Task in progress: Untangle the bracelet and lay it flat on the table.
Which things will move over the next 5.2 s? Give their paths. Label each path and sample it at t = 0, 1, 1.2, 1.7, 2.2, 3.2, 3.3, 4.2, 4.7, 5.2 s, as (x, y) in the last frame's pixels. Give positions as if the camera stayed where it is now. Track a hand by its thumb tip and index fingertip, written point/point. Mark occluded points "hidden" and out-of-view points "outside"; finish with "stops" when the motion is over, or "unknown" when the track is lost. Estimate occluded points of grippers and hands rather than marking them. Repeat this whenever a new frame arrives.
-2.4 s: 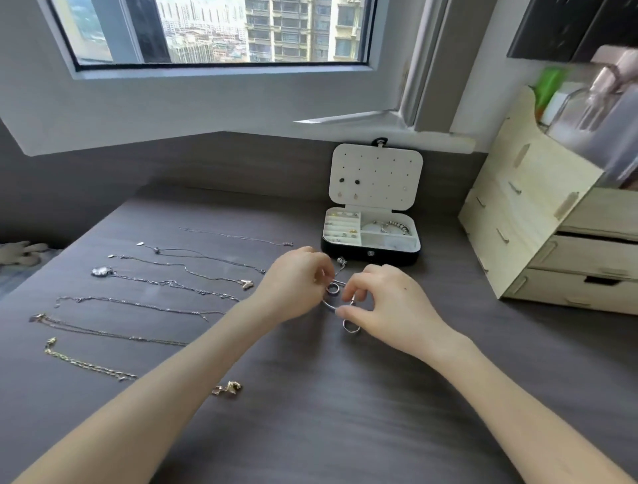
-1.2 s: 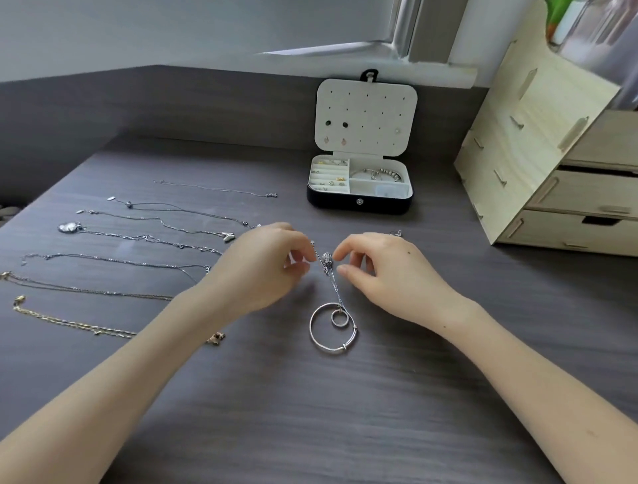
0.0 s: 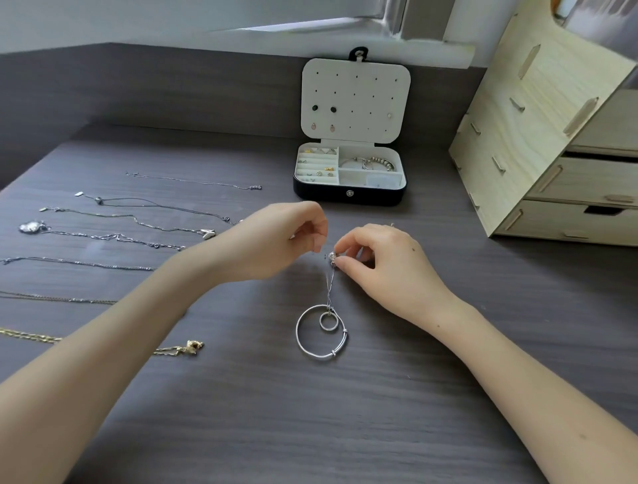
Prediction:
silver bangle bracelet: (321, 332) (321, 332) (321, 332) (321, 332) (328, 329) (327, 332) (327, 332) (332, 332) (328, 333) (337, 328)
thin silver necklace with ball pendant: (330, 273) (341, 281) (347, 279) (355, 300) (345, 293) (360, 310) (360, 313) (367, 310) (367, 314) (374, 318)
left hand: (320, 238)/(324, 243) (335, 269)/(340, 262) (358, 256)/(358, 250) (387, 285)/(395, 285) (333, 302)/(326, 302) (321, 305)/(326, 311) (321, 305)/(326, 310) (331, 302)/(347, 293) (331, 302)/(353, 309) (336, 307)/(342, 309)
right hand: (335, 255)/(334, 253) (354, 251)/(348, 252) (350, 273)/(337, 261) (364, 307)/(366, 305) (371, 290)/(375, 282) (386, 284)/(385, 284) (382, 283)/(373, 271) (349, 273)/(352, 282) (345, 254)/(343, 261) (319, 258)/(306, 255)

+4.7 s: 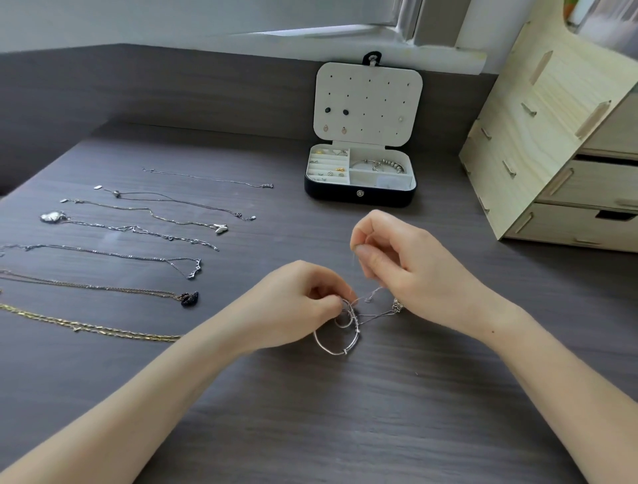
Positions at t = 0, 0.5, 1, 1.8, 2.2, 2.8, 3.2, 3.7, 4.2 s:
silver bangle bracelet: (337, 327) (345, 322) (349, 309) (348, 307) (346, 308) (343, 315) (346, 323) (347, 316) (346, 301)
silver band ring: (344, 318) (349, 314) (350, 303) (362, 297) (362, 301) (356, 303) (351, 313) (355, 311) (358, 303)
thin silver necklace with ball pendant: (376, 308) (384, 312) (340, 290) (378, 297) (367, 304) (365, 293) (368, 319) (369, 319) (357, 308)
left hand: (340, 298)/(362, 304) (345, 302)/(351, 304) (338, 304)/(346, 297) (334, 299)/(353, 287) (342, 296)/(356, 289) (340, 302)/(354, 290) (335, 306)/(346, 301) (332, 310)/(343, 304) (337, 289)/(354, 279)
right hand: (355, 250)/(354, 256) (332, 249)/(319, 244) (328, 262)/(312, 265) (355, 292)/(334, 287) (350, 308)/(327, 301) (362, 255)/(358, 260) (349, 251)/(341, 248) (345, 275)/(313, 278) (366, 276)/(341, 276)

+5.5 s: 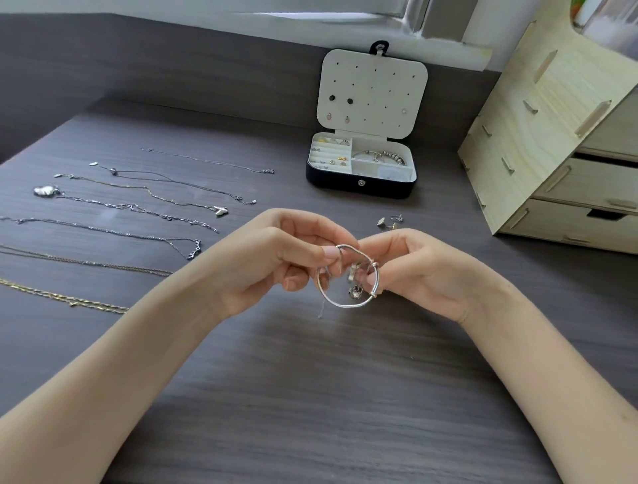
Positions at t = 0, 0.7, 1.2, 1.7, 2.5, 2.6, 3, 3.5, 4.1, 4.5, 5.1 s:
silver bangle bracelet: (347, 276) (345, 284) (340, 307) (336, 288) (318, 273) (318, 276) (318, 284) (314, 284) stops
silver band ring: (353, 273) (365, 256) (366, 304) (363, 290) (343, 264) (346, 264) (347, 274) hidden hidden hidden (346, 272)
thin silver necklace with ball pendant: (354, 287) (357, 263) (373, 268) (364, 298) (356, 279) (354, 280) (356, 288) (332, 293) (336, 290) (339, 292) (341, 271)
left hand: (337, 263)/(360, 259) (334, 271)/(355, 267) (343, 288)/(360, 287) (333, 269)/(354, 272) (325, 268)/(330, 257) (328, 269)/(336, 259) (348, 304)/(348, 283) (325, 279)/(335, 279) (325, 281)/(307, 270) (332, 289)/(338, 285) (325, 280)/(334, 274)
right hand: (371, 291)/(328, 270) (382, 208)/(372, 219) (390, 210)/(382, 220) (372, 265)/(345, 261) (353, 259)/(344, 262) (349, 256)/(343, 261) (349, 251)/(345, 266) (336, 281)/(335, 274) (332, 280)/(331, 275) (337, 283)/(344, 282) (347, 259)/(349, 262)

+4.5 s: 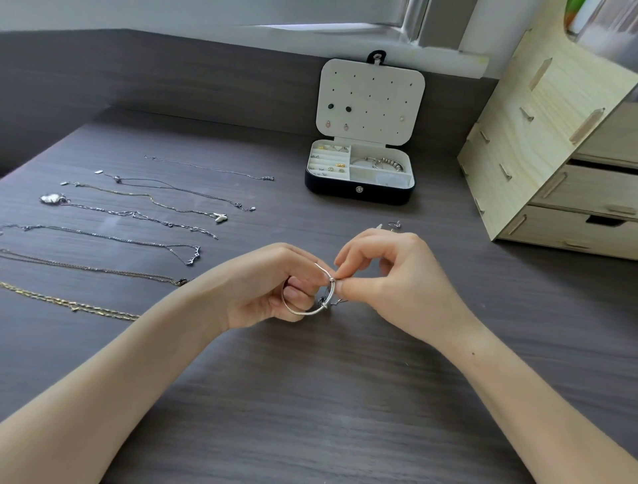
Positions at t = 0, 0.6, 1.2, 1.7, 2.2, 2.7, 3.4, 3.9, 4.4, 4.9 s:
silver bangle bracelet: (308, 289) (304, 289) (302, 294) (296, 301) (286, 301) (287, 302) (327, 299) (330, 288) (328, 284) (323, 268)
silver band ring: hidden (338, 279) (339, 288) (351, 287) (322, 302) stops
thin silver necklace with ball pendant: (334, 298) (336, 277) (346, 271) (339, 275) (349, 259) (336, 260) (330, 269) (331, 275) (331, 301) (327, 297)
left hand: (327, 296)/(333, 291) (321, 286)/(329, 280) (333, 295)/(334, 293) (330, 294)/(324, 299) (326, 287)/(321, 294) (336, 257)/(331, 299) (324, 275)/(331, 273) (323, 268)/(337, 265) (327, 259)/(338, 257) (335, 252)/(338, 241)
right hand: (333, 289)/(338, 289) (343, 265)/(344, 268) (365, 261)/(361, 255) (354, 268)/(345, 271) (377, 235)/(371, 239) (351, 224)/(342, 227) (323, 210)/(322, 225) (324, 250)/(316, 249) (350, 248)/(332, 246) (328, 280)/(326, 280)

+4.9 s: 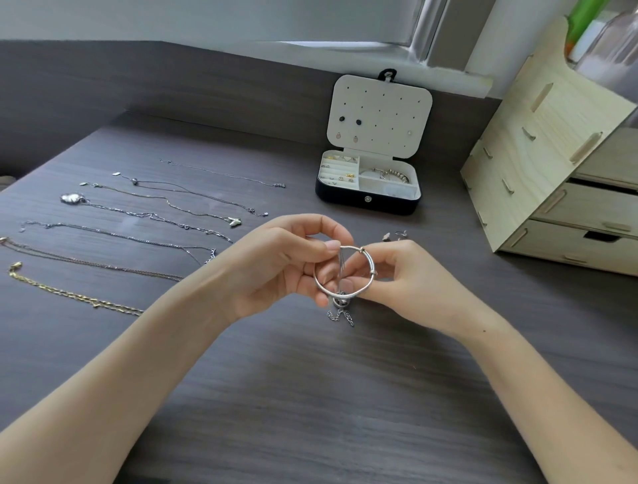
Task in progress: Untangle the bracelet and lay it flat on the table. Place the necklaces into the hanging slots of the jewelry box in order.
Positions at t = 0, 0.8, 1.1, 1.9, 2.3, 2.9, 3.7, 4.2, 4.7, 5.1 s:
silver bangle bracelet: (344, 271) (293, 200) (297, 222) (251, 188) (341, 232) (331, 233) stops
thin silver necklace with ball pendant: (341, 300) (360, 213) (388, 192) (363, 228) (396, 205) (385, 187) (403, 117) (334, 123) (316, 150) (312, 148)
white perforated jewelry box flap: (379, 117) (379, 117) (379, 117) (379, 117) (379, 117) (379, 117) (379, 117) (379, 117) (371, 116) (368, 138)
left hand: (351, 258)/(354, 247) (293, 205)/(302, 185) (290, 217)/(298, 208) (246, 175)/(259, 173) (342, 214)/(350, 218) (414, 179)/(399, 185) (403, 18)/(397, 53) (399, 32)/(388, 53) (362, 51)/(360, 71) (361, 67)/(355, 84)
right hand: (340, 284)/(338, 284) (406, 221)/(419, 228) (504, 96)/(505, 88) (370, 193)/(375, 191) (414, 132)/(415, 126) (422, 149)/(432, 155) (416, 195)/(416, 195) (393, 96)/(387, 101) (389, 74)/(386, 83) (377, 131)/(381, 133)

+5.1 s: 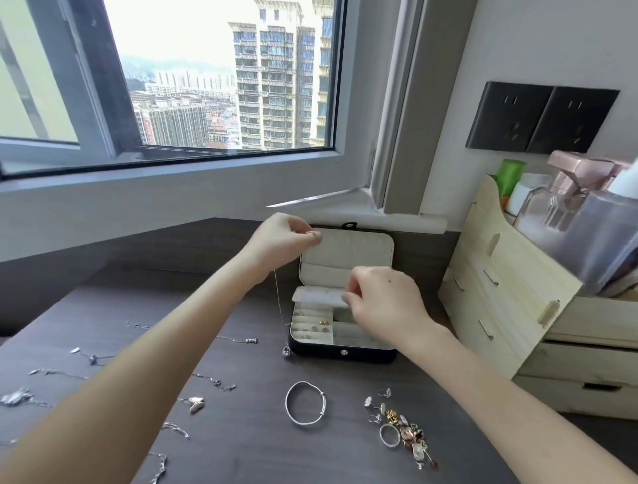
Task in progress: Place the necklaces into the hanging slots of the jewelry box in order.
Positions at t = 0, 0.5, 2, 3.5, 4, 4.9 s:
thin silver necklace with ball pendant: (280, 307) (300, 260) (314, 233) (329, 264) (326, 267) (330, 271)
white perforated jewelry box flap: (334, 297) (338, 331) stops
left hand: (320, 231)/(317, 242) (334, 189)/(351, 178) (306, 284)/(311, 281) (313, 262)/(306, 270) (308, 282)/(307, 285) (297, 291)/(305, 288)
right hand: (343, 286)/(348, 284) (316, 210)/(316, 213) (324, 181)/(319, 198) (342, 252)/(343, 262) (343, 261)/(328, 249) (354, 287)/(333, 281)

